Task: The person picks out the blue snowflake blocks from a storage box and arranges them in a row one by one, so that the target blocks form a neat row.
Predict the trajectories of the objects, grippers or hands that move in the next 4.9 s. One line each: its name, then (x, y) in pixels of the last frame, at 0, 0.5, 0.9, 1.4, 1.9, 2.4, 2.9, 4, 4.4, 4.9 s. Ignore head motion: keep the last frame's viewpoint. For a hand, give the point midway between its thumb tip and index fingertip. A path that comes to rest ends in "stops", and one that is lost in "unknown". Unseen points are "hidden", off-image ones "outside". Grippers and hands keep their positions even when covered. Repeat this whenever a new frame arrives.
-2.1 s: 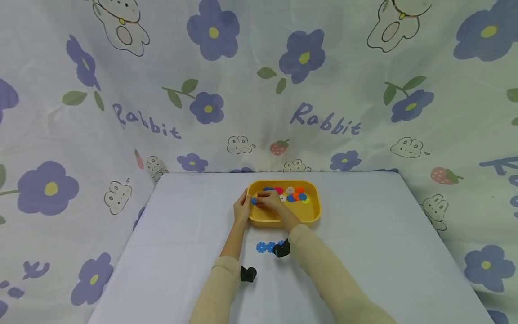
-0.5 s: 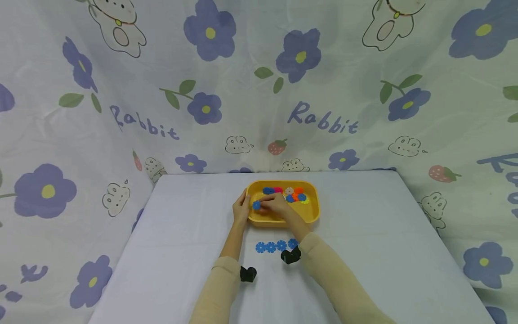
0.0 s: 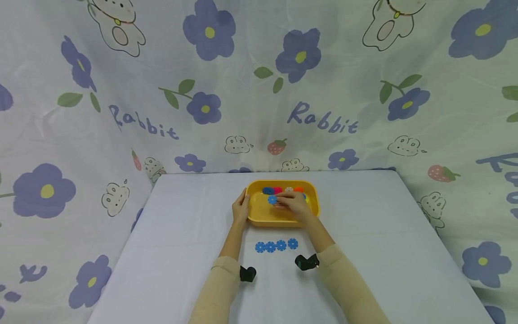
blue snowflake block: (273, 200) (290, 204) (303, 212) (310, 228) (312, 240) (312, 243) (309, 244) (305, 245) stops
right hand: (272, 198) (290, 203) (305, 212) (312, 229) (315, 242) (314, 244) (311, 246) (305, 246) stops

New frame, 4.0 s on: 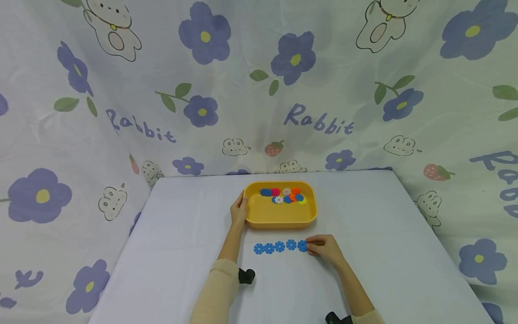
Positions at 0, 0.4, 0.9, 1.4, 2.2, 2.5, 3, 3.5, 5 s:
blue snowflake block: (264, 192) (264, 192) (264, 192) (264, 192) (264, 192) (264, 192) (253, 195) (250, 195) (272, 195)
blue snowflake block: (269, 193) (269, 193) (269, 193) (269, 193) (269, 193) (264, 199) (254, 204) stops
right hand: (303, 246) (302, 247) (304, 245) (306, 229) (269, 189) (263, 194) (250, 197) (243, 197) (270, 195)

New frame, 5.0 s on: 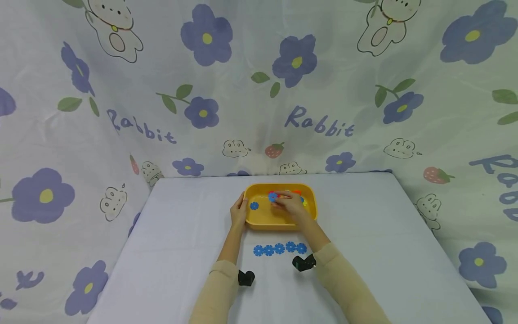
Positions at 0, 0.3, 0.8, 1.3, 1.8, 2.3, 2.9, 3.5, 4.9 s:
blue snowflake block: (273, 196) (283, 198) (303, 207) (315, 218) (320, 236) (318, 246) (316, 246) stops
right hand: (271, 197) (281, 198) (304, 207) (315, 220) (321, 237) (320, 246) stops

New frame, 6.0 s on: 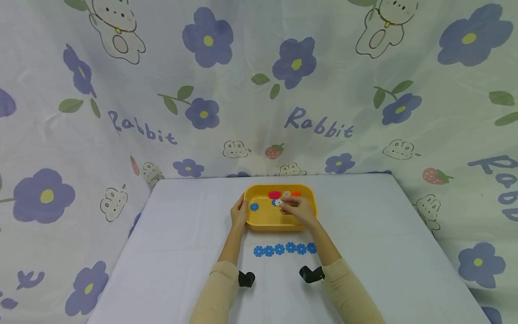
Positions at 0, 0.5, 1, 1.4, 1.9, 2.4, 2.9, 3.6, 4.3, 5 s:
blue snowflake block: (254, 207) (254, 207) (253, 207) (250, 207) (250, 209) (261, 203) (273, 200) (293, 204) (314, 218) (328, 239)
right hand: (277, 204) (258, 207) (250, 207) (242, 209) (246, 209) (258, 203) (273, 200) (293, 204) (315, 219) (331, 240)

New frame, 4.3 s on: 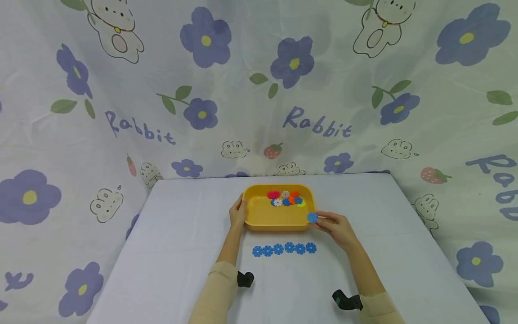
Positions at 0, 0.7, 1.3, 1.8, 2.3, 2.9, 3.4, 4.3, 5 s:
blue snowflake block: (312, 218) (327, 239) (327, 247) (325, 247) stops
right hand: (314, 219) (330, 240) (330, 248) (327, 249) (326, 250) (324, 249) (325, 249) (326, 246) (315, 223)

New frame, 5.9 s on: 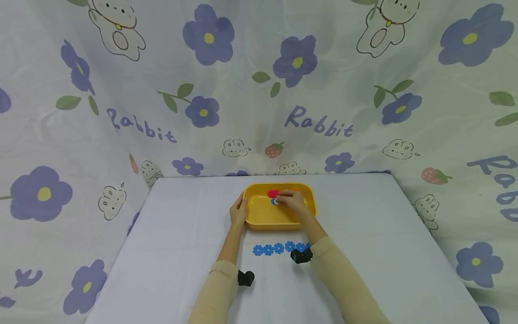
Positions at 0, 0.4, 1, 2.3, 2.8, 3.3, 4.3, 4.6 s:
blue snowflake block: (274, 202) (274, 201) (271, 202) (262, 209) (262, 209) (262, 209) (257, 213) (267, 204)
right hand: (273, 196) (268, 196) (265, 195) (264, 200) (261, 201) (256, 206) (252, 209) (264, 203)

